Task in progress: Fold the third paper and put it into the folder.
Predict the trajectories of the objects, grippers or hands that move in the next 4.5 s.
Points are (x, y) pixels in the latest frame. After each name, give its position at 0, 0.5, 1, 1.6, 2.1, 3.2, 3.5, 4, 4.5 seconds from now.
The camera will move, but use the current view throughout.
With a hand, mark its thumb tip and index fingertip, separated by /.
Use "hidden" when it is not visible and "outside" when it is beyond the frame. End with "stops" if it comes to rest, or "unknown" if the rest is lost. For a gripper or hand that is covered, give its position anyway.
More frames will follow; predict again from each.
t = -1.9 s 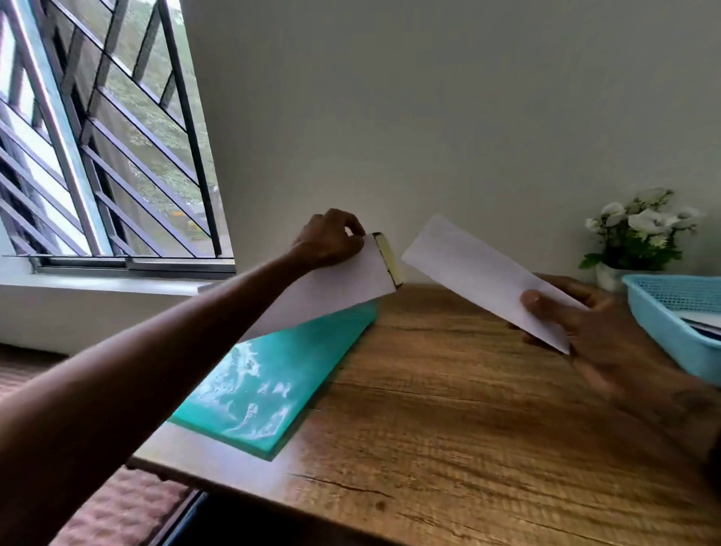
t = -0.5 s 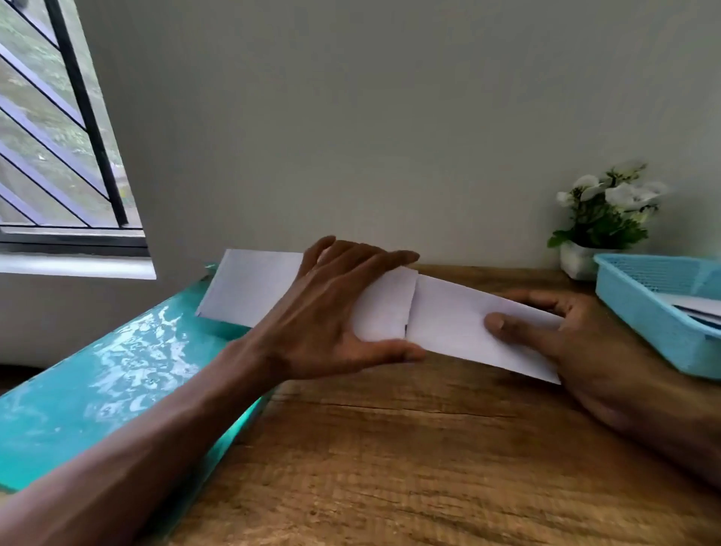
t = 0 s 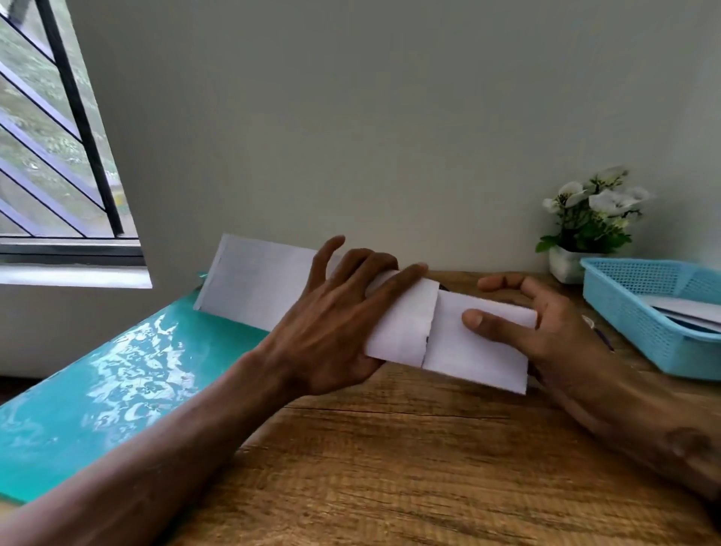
folded white paper: (462, 340) (446, 320) hidden hidden hidden hidden hidden hidden hidden
long white envelope: (304, 293) (302, 291) (333, 290) (520, 394) (483, 433) (446, 418) (458, 424) (427, 347) (426, 340)
left hand: (397, 352)/(412, 263) (387, 339)/(411, 249) (431, 341)/(447, 241) (489, 246)/(469, 254) (441, 312)/(423, 293) (406, 281)/(425, 290) (414, 295)/(410, 283) (463, 357)/(449, 323) (448, 344)/(411, 307)
right hand: (470, 321)/(477, 283) (469, 315)/(462, 297) (442, 336)/(434, 310) (509, 286)/(508, 264) (453, 318)/(451, 296) (439, 309)/(434, 270) (461, 309)/(462, 298) (442, 288)/(435, 288) (402, 293)/(401, 292)

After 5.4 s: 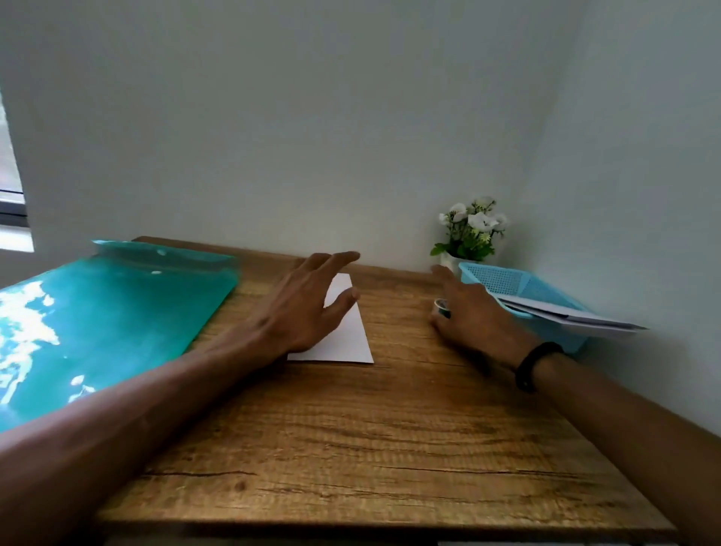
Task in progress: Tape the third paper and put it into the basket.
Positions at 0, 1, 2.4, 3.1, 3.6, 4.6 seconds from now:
small roll of sticker tape: (442, 308) (382, 293) (392, 296) (385, 296) (385, 295) (401, 300)
small teal sticker: hidden hidden hidden hidden (378, 291) (367, 275)
left hand: (358, 289)/(357, 250) (379, 311)/(385, 284) (378, 294)/(384, 283) (368, 289)/(367, 292) (373, 287)/(368, 292) (356, 266)/(356, 277)
right hand: (429, 313)/(432, 264) (401, 306)/(400, 273) (389, 327)/(393, 309) (385, 324)/(387, 305) (387, 318)/(391, 307) (396, 315)/(404, 306)

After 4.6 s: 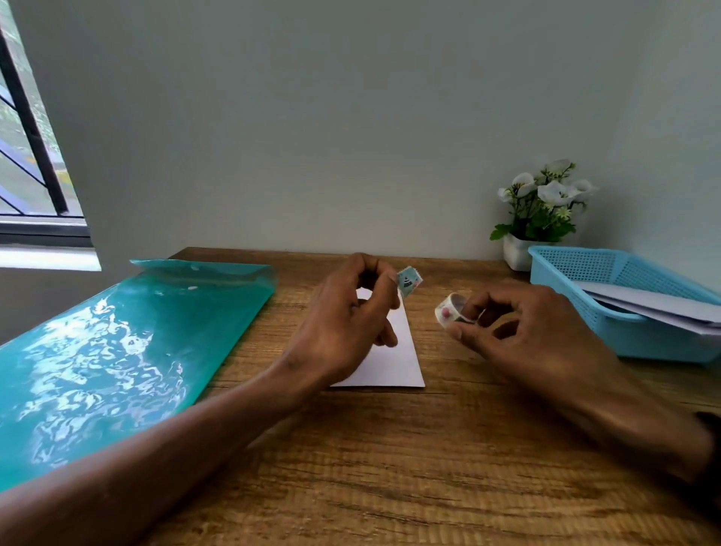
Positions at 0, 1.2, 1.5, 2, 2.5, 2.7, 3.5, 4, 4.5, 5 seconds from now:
long white envelope: (389, 335) (389, 335) (368, 321) (382, 272) (374, 206) (358, 208) (373, 210) (372, 204) (365, 222) (367, 215)
small roll of sticker tape: (454, 311) (486, 313) (493, 313) stops
small teal sticker: (409, 280) (399, 292) (414, 277) (442, 251) (456, 217) (413, 277) (405, 306) (405, 306) (398, 309) (399, 310)
left hand: (393, 271)/(396, 283) (354, 250)/(327, 244) (350, 261)/(334, 269) (380, 286)/(370, 276) (387, 294)/(378, 285) (380, 291)/(373, 284) (388, 292)/(370, 283) (397, 301)/(378, 286) stops
right hand: (449, 327)/(459, 314) (400, 295)/(421, 268) (387, 322)/(425, 250) (410, 296)/(467, 227) (457, 233)/(491, 199) (414, 273)/(427, 246) (399, 307)/(419, 283) (396, 309)/(416, 285) (400, 300)/(417, 283) (402, 303)/(419, 292)

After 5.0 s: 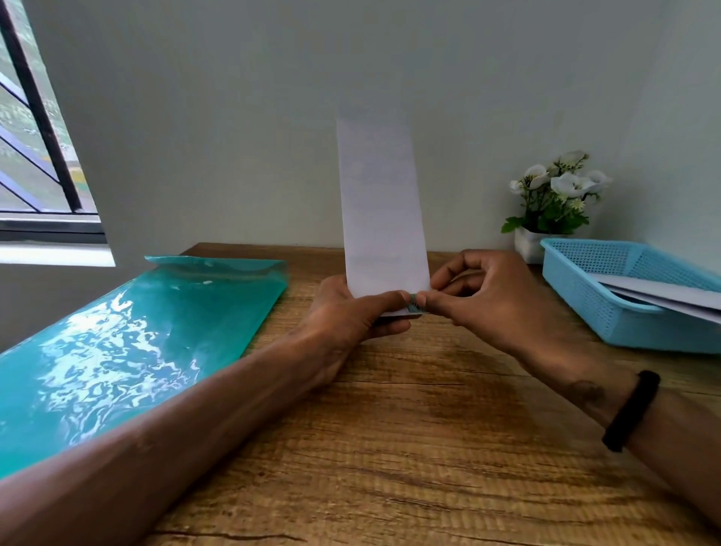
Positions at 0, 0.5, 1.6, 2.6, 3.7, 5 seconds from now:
long white envelope: (382, 208) (383, 206) (375, 203) (366, 217) (443, 161) outside
small teal sticker: (413, 303) (410, 305) (421, 292) (418, 293) (357, 275) hidden
left hand: (407, 292)/(388, 276) (408, 293)/(385, 276) (408, 288)/(390, 273) (396, 275)/(381, 264) (437, 148)/(423, 167) outside
right hand: (417, 296)/(434, 285) (413, 299)/(437, 288) (429, 288)/(427, 293) (432, 286)/(425, 287) (526, 77)/(526, 38) outside

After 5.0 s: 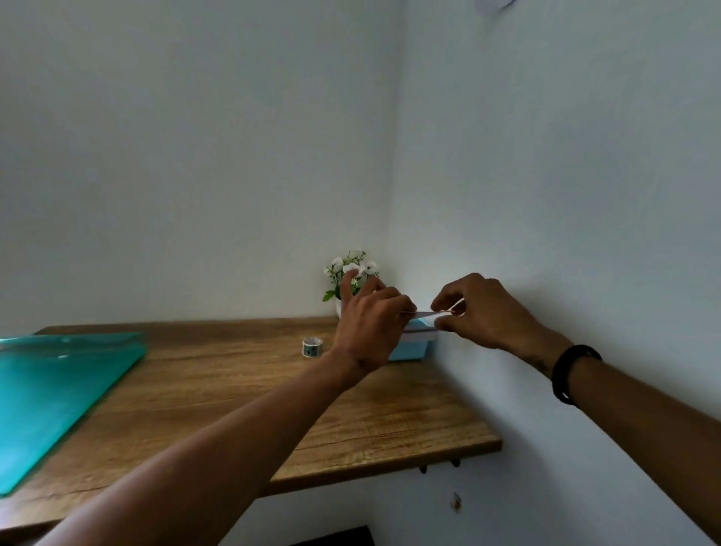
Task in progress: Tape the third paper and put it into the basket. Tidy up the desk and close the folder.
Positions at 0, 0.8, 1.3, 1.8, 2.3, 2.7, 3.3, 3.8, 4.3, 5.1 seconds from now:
long white envelope: (424, 314) (418, 327) (407, 325) (392, 323) (392, 324) (378, 324) (393, 324) stops
small roll of sticker tape: (312, 347) (312, 347) (312, 347) (312, 347) (312, 347) (312, 346) (312, 345) (306, 323) (315, 316) (313, 316)
blue pen: (344, 372) (344, 372) (344, 372) (344, 372) (344, 372) (344, 372) (334, 351) (322, 324) (326, 317) (328, 323)
left hand: (407, 316)/(408, 315) (404, 328)/(407, 321) (392, 332)/(396, 318) (393, 339)/(373, 309) (387, 348)/(372, 325) (346, 350)/(339, 320) (314, 344)/(305, 333) (306, 325)/(302, 322) (312, 316)/(312, 309) (288, 349)/(287, 347)
right hand: (434, 319)/(434, 308) (433, 324)/(428, 320) (417, 338)/(411, 320) (423, 337)/(408, 316) (418, 340)/(403, 317) (371, 340)/(374, 314) (337, 350)/(337, 346) (319, 338)/(324, 339) (314, 335)/(313, 340) (295, 331)/(296, 335)

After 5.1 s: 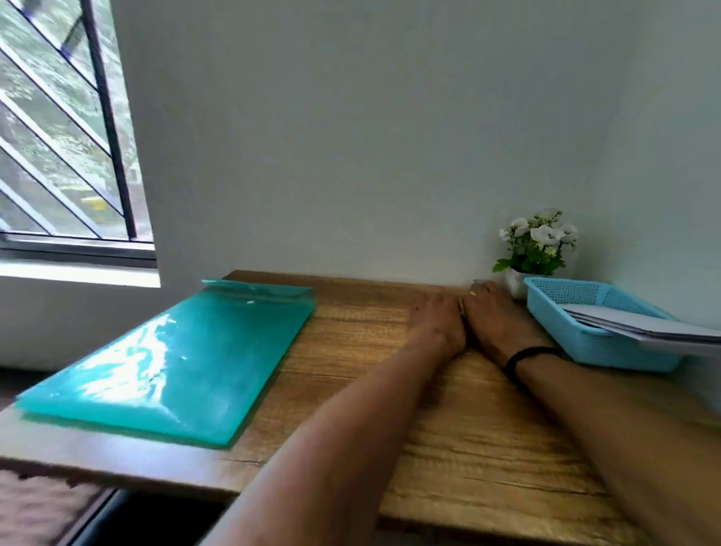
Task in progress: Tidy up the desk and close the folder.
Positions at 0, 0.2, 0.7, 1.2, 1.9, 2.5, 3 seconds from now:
teal plastic folder: (197, 355) (197, 355) (242, 354) (237, 365) (235, 367) (252, 325) (258, 309)
left hand: (457, 326)/(454, 322) (410, 320)/(410, 319) (249, 319)/(238, 317) (247, 318)/(236, 296) (236, 316)/(238, 297) (249, 301)/(255, 290) (262, 300)/(266, 301)
right hand: (469, 307)/(466, 310) (426, 317)/(423, 317) (274, 294)/(263, 272) (253, 303)/(253, 304) (241, 321)/(251, 310) (225, 329)/(250, 304) (264, 301)/(283, 296)

